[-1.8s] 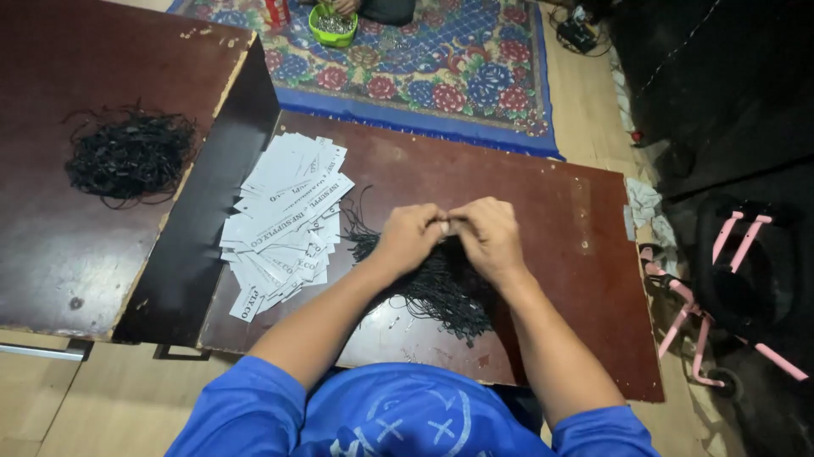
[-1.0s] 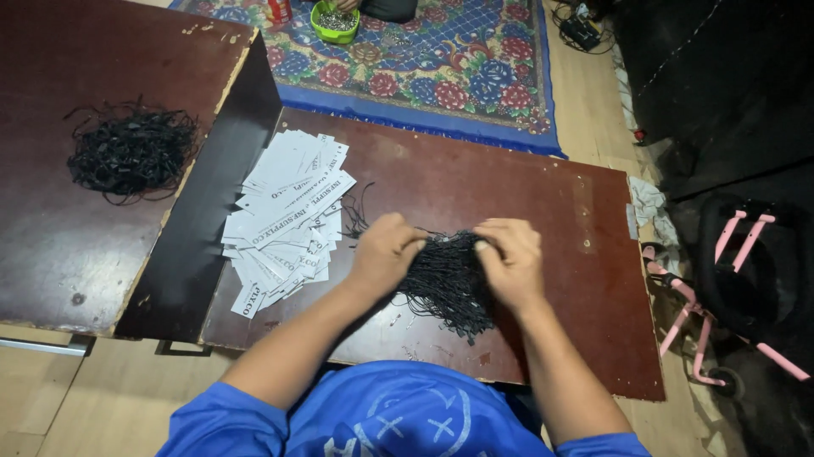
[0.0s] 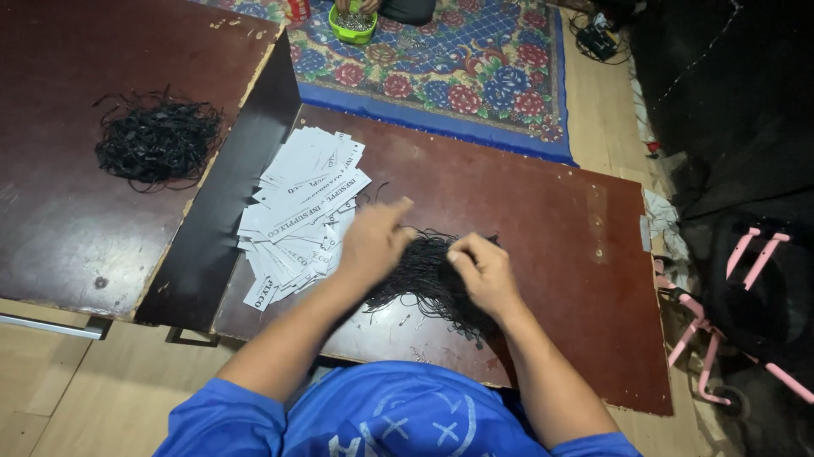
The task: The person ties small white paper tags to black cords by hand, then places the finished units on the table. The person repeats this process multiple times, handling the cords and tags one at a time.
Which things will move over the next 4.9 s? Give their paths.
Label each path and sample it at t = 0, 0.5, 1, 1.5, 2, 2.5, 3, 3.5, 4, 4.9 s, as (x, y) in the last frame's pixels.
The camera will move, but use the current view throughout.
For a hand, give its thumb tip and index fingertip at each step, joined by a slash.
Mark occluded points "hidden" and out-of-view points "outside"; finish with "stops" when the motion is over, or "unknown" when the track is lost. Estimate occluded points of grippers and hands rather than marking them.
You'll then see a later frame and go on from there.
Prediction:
white paper tag: (333, 196) (338, 194) (343, 186) (350, 167) (445, 231) (455, 249) (458, 250) (463, 252) (456, 258) (454, 270)
black cord: (448, 254) (463, 242) (458, 245) (456, 247) (465, 245) (467, 245) (470, 244) (471, 243) (465, 245) (463, 246)
left hand: (411, 230)/(409, 204) (339, 202)/(334, 190) (335, 184)/(335, 187) (342, 175)/(345, 165) (447, 239)/(448, 224) (449, 258)/(464, 239) (446, 261)/(467, 237) (451, 263)/(468, 237) (456, 264)/(464, 233) (461, 260)/(468, 240)
right hand: (452, 252)/(451, 254) (465, 243)/(464, 244) (460, 246)/(459, 248) (459, 248)/(457, 249) (469, 244)/(468, 247) (470, 245)/(469, 250) (476, 242)/(472, 247) (478, 243)/(476, 248) (469, 243)/(469, 251) (470, 244)/(468, 249)

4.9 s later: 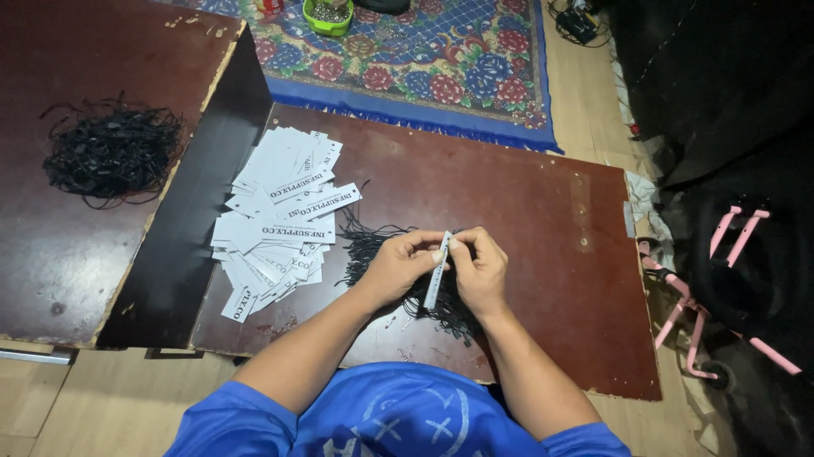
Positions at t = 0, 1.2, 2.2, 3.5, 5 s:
white paper tag: (438, 269) (412, 288) (546, 196) (584, 211) (569, 196)
black cord: (448, 241) (433, 253) (482, 239) (584, 229) (564, 218)
left hand: (446, 256)/(452, 235) (428, 249)/(431, 256) (421, 242)/(423, 251) (436, 274)/(433, 267) (451, 274)/(446, 274)
right hand: (454, 239)/(453, 244) (434, 258)/(430, 248) (540, 227)/(540, 228) (588, 234)/(594, 227) (553, 223)/(560, 218)

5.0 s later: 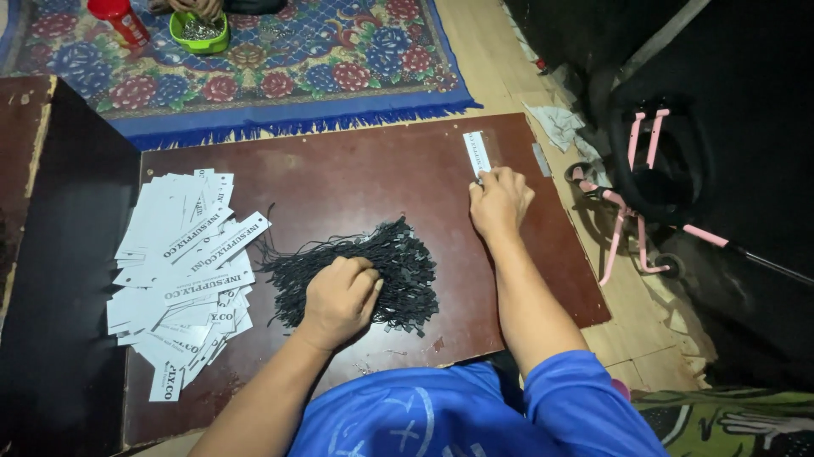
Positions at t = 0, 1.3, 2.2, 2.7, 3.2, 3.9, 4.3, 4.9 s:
white paper tag: (478, 157) (501, 154) (512, 153) stops
black cord: (480, 180) hidden hidden (519, 172) stops
black cord: hidden hidden hidden hidden (374, 237) (391, 223) (385, 224) (370, 225)
left hand: (381, 277)/(376, 278) (350, 263)/(347, 262) (339, 260)/(339, 261) (346, 260)/(345, 258) (339, 258)/(342, 257) (367, 238)/(363, 229) (356, 221)/(349, 222) (368, 237)/(368, 223)
right hand: (475, 187)/(480, 179) (475, 181)/(512, 171) (470, 187)/(492, 162) (400, 249)/(391, 238) (415, 226)/(406, 221) (422, 220)/(416, 214) (412, 224)/(406, 214) (372, 220)/(370, 219)

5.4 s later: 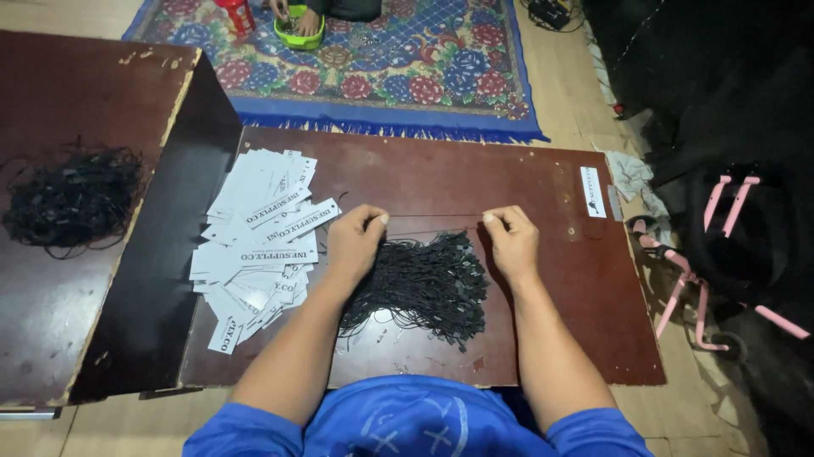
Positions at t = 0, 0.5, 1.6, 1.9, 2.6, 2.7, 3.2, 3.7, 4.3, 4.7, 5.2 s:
white paper tag: (303, 222) (303, 222) (303, 222) (307, 216) (305, 189) (325, 192) (382, 200) (398, 216) (425, 242) (415, 262) (401, 277)
black cord: (435, 216) (427, 217) (417, 245) (450, 228) (450, 228) (449, 227) (442, 214) (437, 231) (439, 229) (431, 232) (422, 243)
left hand: (383, 218)/(386, 218) (370, 218)/(374, 215) (412, 243)/(414, 209) (319, 223)/(306, 209) (306, 187)/(310, 188) (320, 193)/(326, 185) (406, 206)/(385, 186) (392, 224)/(393, 217) (426, 252)/(437, 230) (418, 237)/(433, 230) (417, 241)/(417, 245)
right hand: (487, 217)/(484, 217) (481, 219)/(479, 218) (420, 248)/(422, 250) (459, 221)/(456, 223) (462, 224)/(460, 223) (459, 223)/(457, 225) (445, 211)/(444, 208) (441, 226)/(438, 227) (440, 225)/(439, 229) (432, 230)/(431, 234) (422, 245)/(423, 247)

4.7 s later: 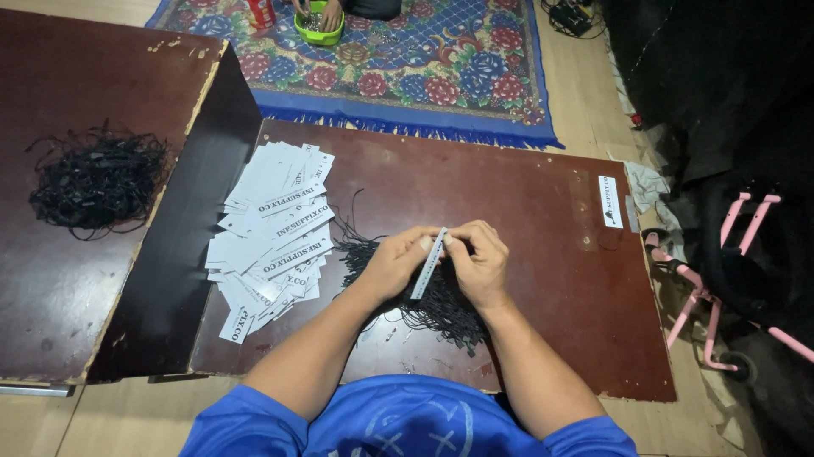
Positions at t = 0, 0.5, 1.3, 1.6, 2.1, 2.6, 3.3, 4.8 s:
white paper tag: (429, 264) (414, 279) (414, 264) (441, 205) (465, 189) (492, 180) (596, 198) (590, 199)
black cord: (445, 235) (435, 245) (432, 240) (430, 219) (426, 216) (440, 218) (602, 223) (589, 214)
left hand: (432, 239)/(447, 233) (431, 243)/(430, 247) (418, 232)/(422, 238) (401, 216)/(401, 221) (373, 203)/(372, 208) (386, 205)/(382, 210) (442, 272)/(455, 249) (406, 228)/(410, 221)
right hand: (447, 233)/(446, 237) (436, 247)/(437, 249) (443, 241)/(443, 240) (466, 224)/(464, 226) (479, 216)/(479, 217) (500, 210)/(501, 210) (606, 223)/(613, 217) (485, 238)/(478, 232)

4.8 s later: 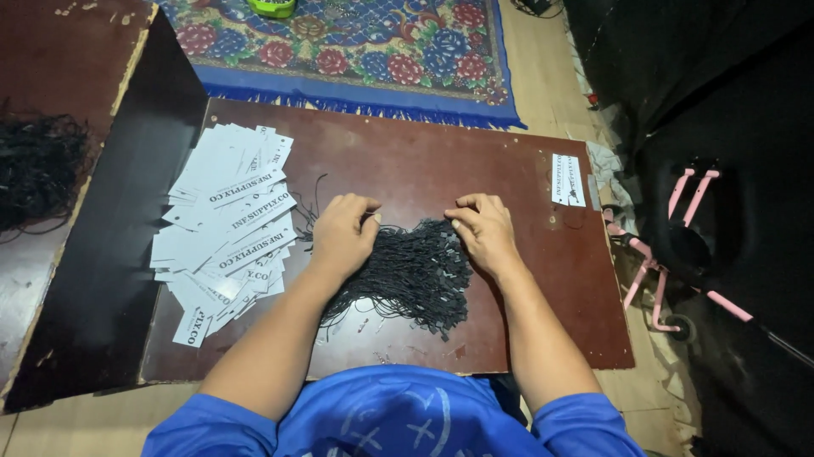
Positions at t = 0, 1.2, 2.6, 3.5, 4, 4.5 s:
black cord: (415, 212) (424, 217) (422, 211) (403, 230) (407, 229) (427, 221)
left hand: (375, 216)/(379, 208) (388, 224)/(387, 220) (375, 212)/(368, 213) (401, 229)/(386, 231) (406, 230)/(398, 236) (272, 185)/(249, 176)
right hand: (456, 223)/(449, 216) (463, 212)/(464, 217) (468, 214)/(463, 208) (406, 237)/(405, 222) (404, 236)/(405, 232) (430, 217)/(429, 217)

